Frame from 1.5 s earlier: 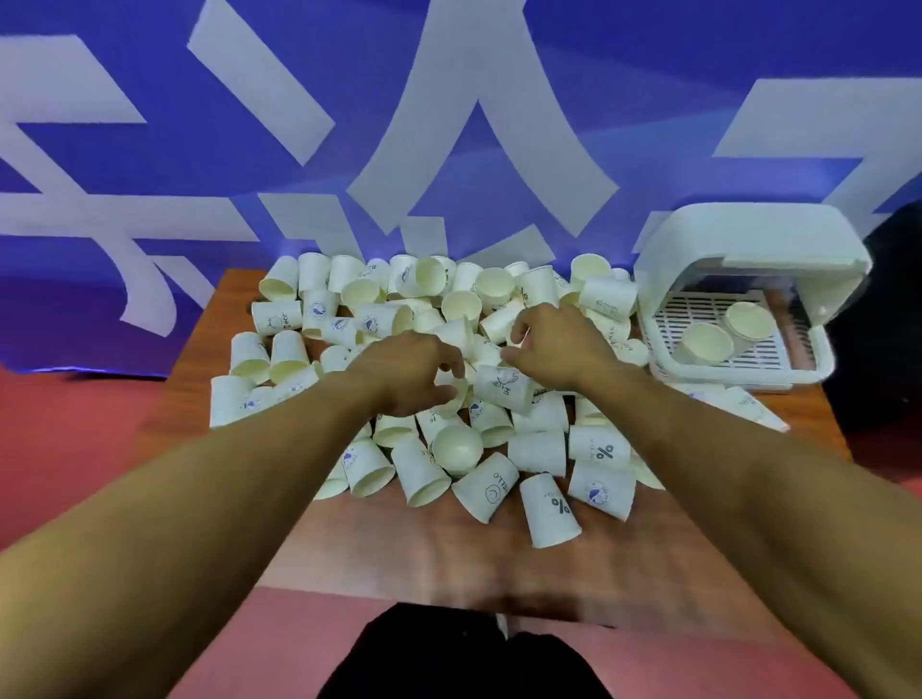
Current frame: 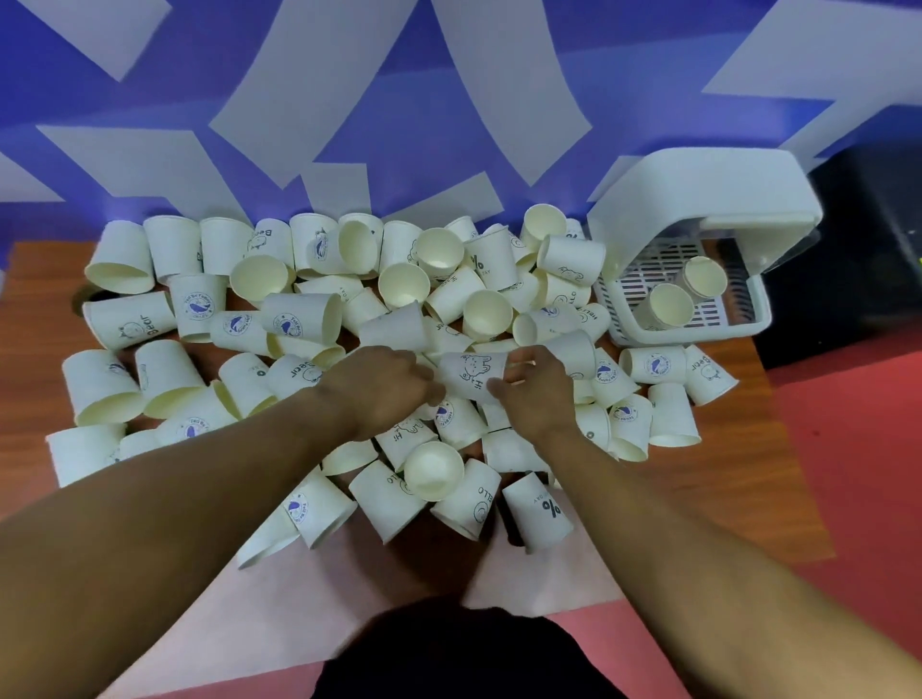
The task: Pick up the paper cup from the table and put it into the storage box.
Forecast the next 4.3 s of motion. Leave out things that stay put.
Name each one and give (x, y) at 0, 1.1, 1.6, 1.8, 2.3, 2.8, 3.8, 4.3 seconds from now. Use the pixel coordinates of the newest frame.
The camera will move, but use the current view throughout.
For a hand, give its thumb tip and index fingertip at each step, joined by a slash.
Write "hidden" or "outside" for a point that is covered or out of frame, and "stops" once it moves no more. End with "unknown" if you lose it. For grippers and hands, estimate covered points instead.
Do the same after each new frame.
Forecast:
paper cup with animal drawing: (470, 375) (787, 277) (761, 258) (723, 267) (700, 280) (692, 300) (719, 299) (719, 299)
white paper cup: hidden (702, 267) (702, 286) (674, 300) (667, 300) (653, 303) stops
left hand: (412, 394)/(443, 392) (728, 295)/(705, 300) (703, 309)/(701, 317) (671, 330)/(674, 329) (668, 316)/(664, 319) (657, 327)/(654, 332) (591, 357)/(607, 347) (579, 343)/(581, 349)
right hand: (490, 384)/(507, 364) (791, 294)/(797, 291) (745, 287)/(747, 281) (720, 298)/(714, 295) (694, 302)/(685, 301) (691, 340)/(690, 334) (630, 332)/(626, 320) (584, 322)/(585, 310)

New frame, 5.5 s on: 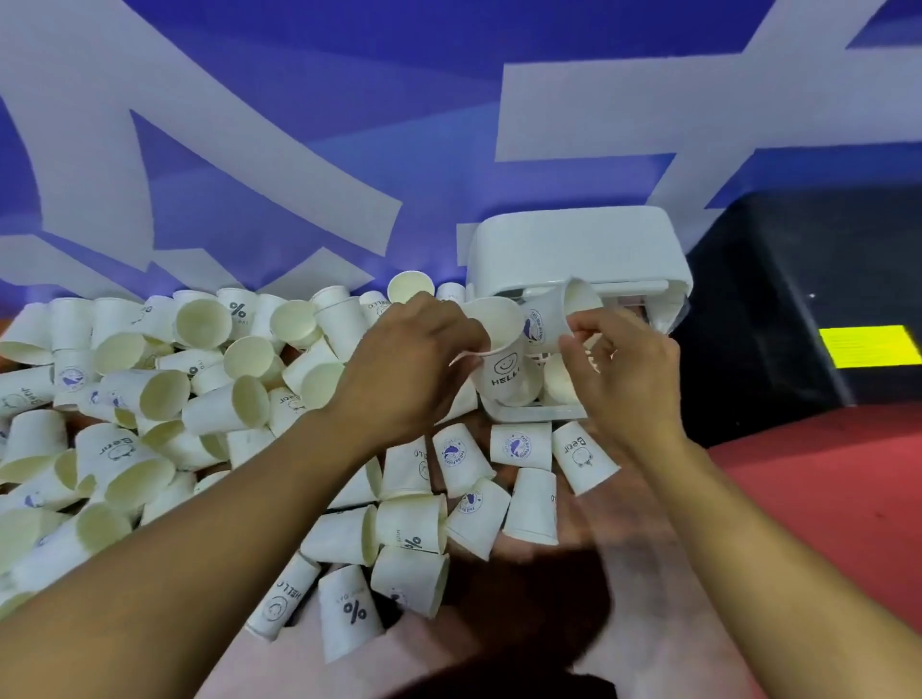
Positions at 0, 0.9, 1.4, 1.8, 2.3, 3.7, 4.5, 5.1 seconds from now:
paper cup with HELLO smiley: (498, 347) (525, 367) (520, 372) (514, 367) (514, 367) hidden hidden hidden
paper cup with blue logo: (555, 314) (577, 364) (570, 372) (563, 372) (563, 372) (563, 372) hidden hidden
white paper cup: (343, 326) (343, 326) (343, 326) (343, 326) (350, 324) (493, 338) (514, 366) (519, 370)
white paper cup with small print: (425, 328) (425, 328) (425, 328) (425, 328) (425, 328) (570, 347) (575, 367) (575, 366)
left hand: (472, 356)/(479, 348) (505, 413)/(517, 405) (501, 404)/(517, 407) (496, 390)/(494, 370) (352, 323)/(339, 301) (493, 370)/(492, 356) (499, 411)/(513, 399) (512, 413)/(524, 390)
right hand: (569, 337)/(572, 334) (576, 398)/(576, 401) (571, 402)/(572, 404) (536, 390)/(538, 371) (422, 348)/(442, 326) (580, 368)/(586, 331) (590, 422)/(570, 398) (570, 407)/(561, 384)

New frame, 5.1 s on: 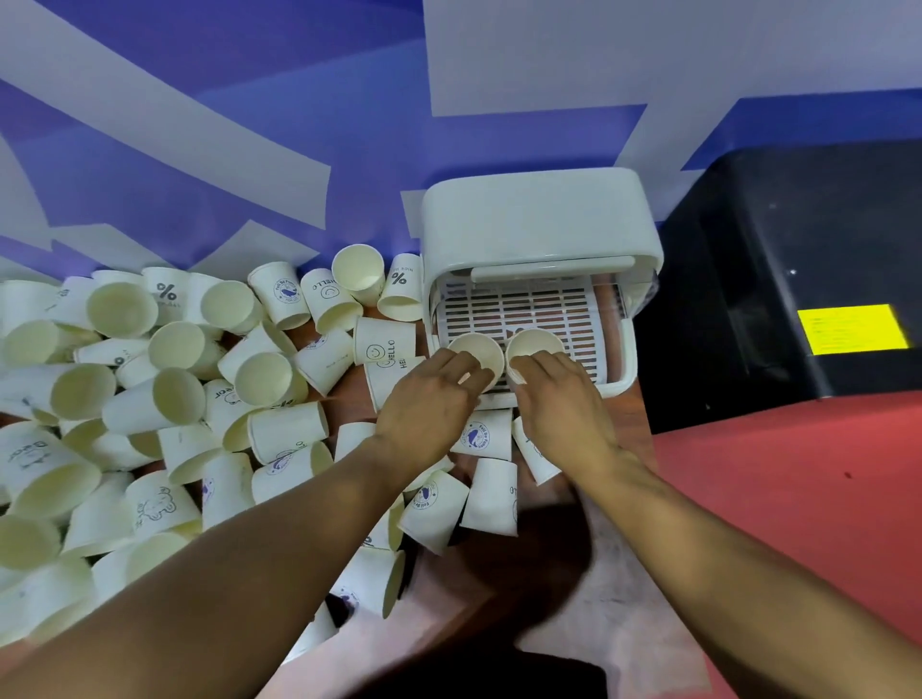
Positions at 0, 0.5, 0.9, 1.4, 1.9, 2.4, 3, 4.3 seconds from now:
paper cup with percent sign: (313, 631) (313, 631) (313, 631) (282, 626) (308, 663) (379, 609) (439, 417) (472, 360)
paper cup with blue logo: (370, 579) (370, 579) (370, 579) (353, 578) (372, 601) (440, 572) (571, 374) (537, 351)
left hand: (466, 405)/(478, 379) (432, 529)/(433, 501) (335, 645)/(332, 623) (305, 671)/(291, 634) (281, 672)/(297, 634) (326, 598)/(352, 591) (432, 464)/(427, 459) (453, 408)/(450, 377)
right hand: (529, 397)/(519, 371) (474, 523)/(470, 498) (393, 609)/(396, 600) (366, 599)/(369, 598) (395, 628)/(381, 615) (417, 583)/(405, 580) (588, 416)/(570, 389) (502, 392)/(495, 372)

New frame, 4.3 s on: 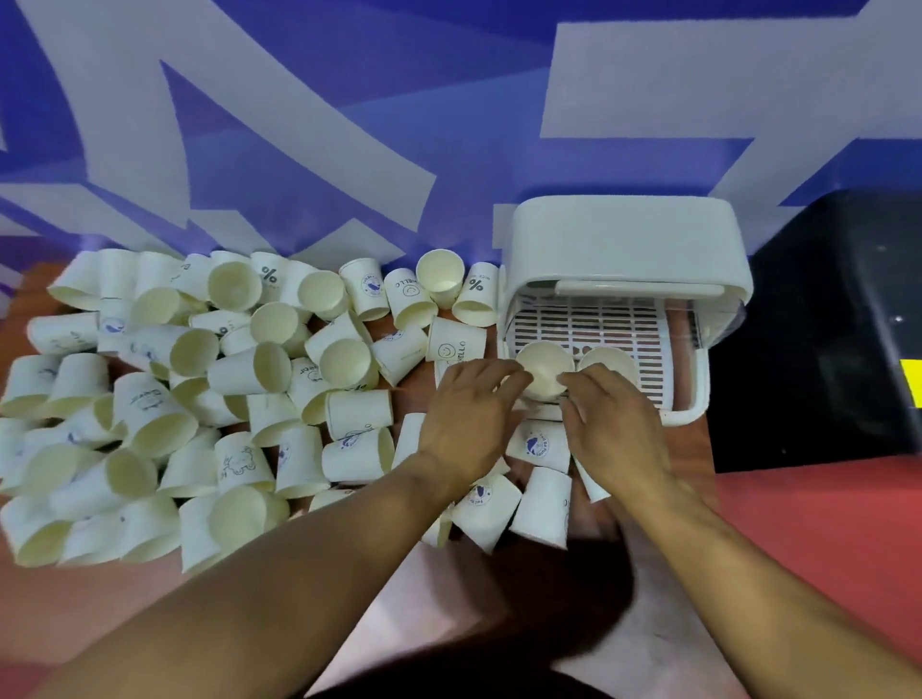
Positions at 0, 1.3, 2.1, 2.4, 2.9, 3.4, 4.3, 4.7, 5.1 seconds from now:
white paper cup: (244, 516) (240, 511) (237, 446) (386, 406) (546, 354) (545, 368) stops
paper cup with HELLO smiley: hidden (260, 556) (307, 506) (473, 433) (636, 355) (603, 369) stops
white paper cup: (337, 516) (337, 516) (337, 516) (337, 516) (337, 516) (337, 516) (337, 516) (331, 632) (342, 586)
left hand: (520, 412)/(521, 382) (198, 564)/(212, 562) (211, 500)/(219, 487) (365, 454)/(375, 444) (534, 391)/(543, 388) (521, 413)/(544, 403) (343, 531)/(347, 509) (329, 664)/(340, 593) (324, 580)/(340, 581)
right hand: (570, 403)/(565, 383) (230, 619)/(217, 606) (320, 563)/(303, 555) (460, 485)/(459, 475) (633, 391)/(630, 390) (609, 418)/(604, 412) (392, 509)/(388, 481) (420, 547)/(431, 517) (413, 525)/(427, 499)

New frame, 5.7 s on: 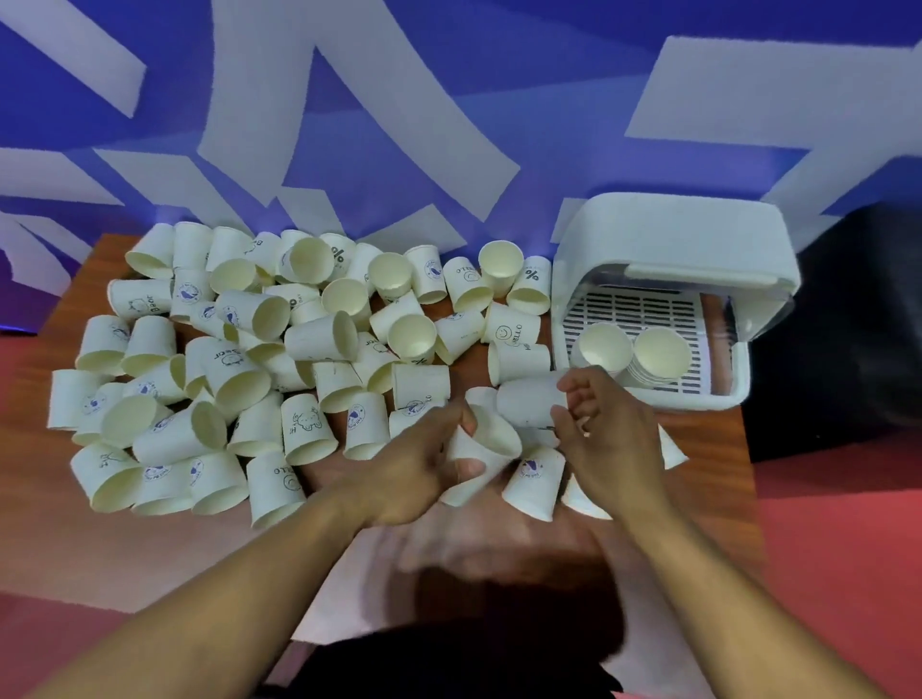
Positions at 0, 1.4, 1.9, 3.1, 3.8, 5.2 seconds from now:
white paper cup: (480, 453) (610, 341) (606, 348) (606, 348) hidden hidden
paper cup with percent sign: (534, 399) (665, 348) (665, 353) (665, 353) hidden hidden
paper cup with blue logo: (534, 481) (534, 481) (546, 481) (569, 416) (628, 328) (611, 341)
white paper cup with small print: (583, 497) (583, 497) (583, 477) (666, 416) (704, 338) (665, 350)
left hand: (483, 456)/(474, 435) (598, 371)/(610, 364) (544, 486)/(555, 461) (547, 435)/(558, 413) (626, 353)/(620, 352) (606, 426)/(629, 419)
right hand: (557, 408)/(559, 389) (652, 390)/(644, 365) (605, 473)/(601, 443) (702, 425)/(730, 374) (737, 350)/(728, 341) (676, 401)/(695, 375)

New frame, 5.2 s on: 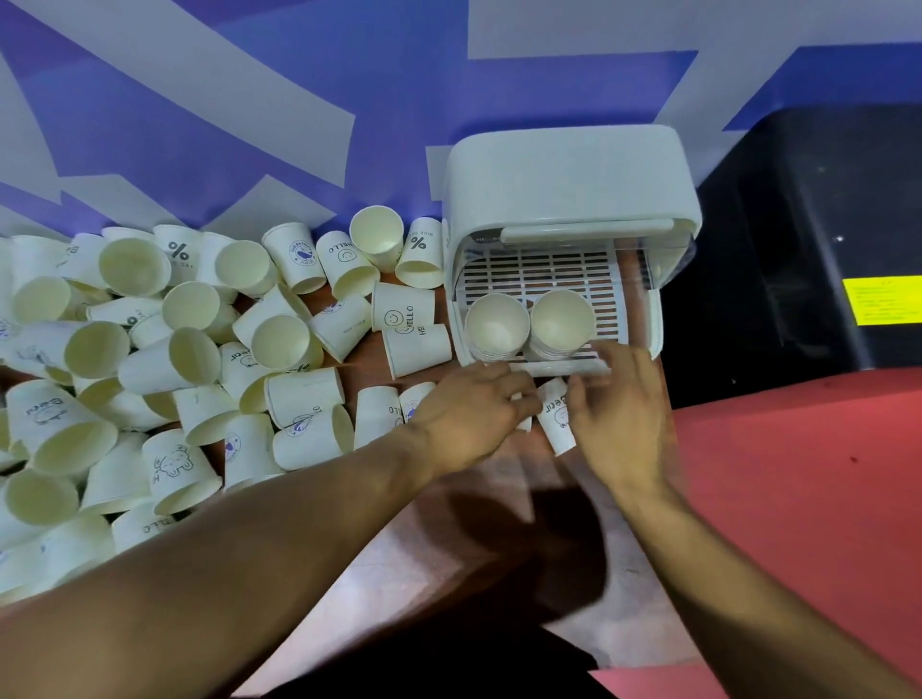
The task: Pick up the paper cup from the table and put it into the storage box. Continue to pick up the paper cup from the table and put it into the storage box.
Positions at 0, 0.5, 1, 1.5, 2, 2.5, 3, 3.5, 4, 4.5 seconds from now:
paper cup with blue logo: (521, 411) (494, 392) (542, 374) (493, 305) (501, 319) (498, 323) (498, 323) (498, 323) (498, 323) hidden
paper cup with Bear print: (556, 415) (564, 415) (616, 382) (577, 302) (563, 311) (548, 330) (548, 330) (548, 330) (548, 330) hidden
white paper cup with small print: (377, 415) (377, 415) (377, 415) (377, 415) (377, 415) (377, 415) (377, 415) (386, 426) (436, 342) (490, 300)
paper cup with blue logo: (418, 399) (418, 399) (418, 399) (418, 399) (418, 399) (418, 399) (418, 399) (323, 464) (567, 384) (646, 335)
left hand: (507, 417)/(531, 405) (522, 421)/(541, 410) (528, 405)/(529, 390) (499, 340)/(494, 343) (501, 345)/(507, 345) (405, 408)/(403, 388) (381, 436)/(384, 456) (376, 448)/(367, 457) (422, 365)/(411, 348) (494, 346)/(512, 330)
right hand: (577, 380)/(595, 347) (575, 429)/(599, 431) (628, 394)/(661, 364) (574, 330)/(564, 301) (545, 340)/(540, 324) (482, 404)/(479, 383) (430, 437)/(435, 444) (448, 428)/(455, 423) (604, 348)/(602, 341) (575, 343)/(572, 341)

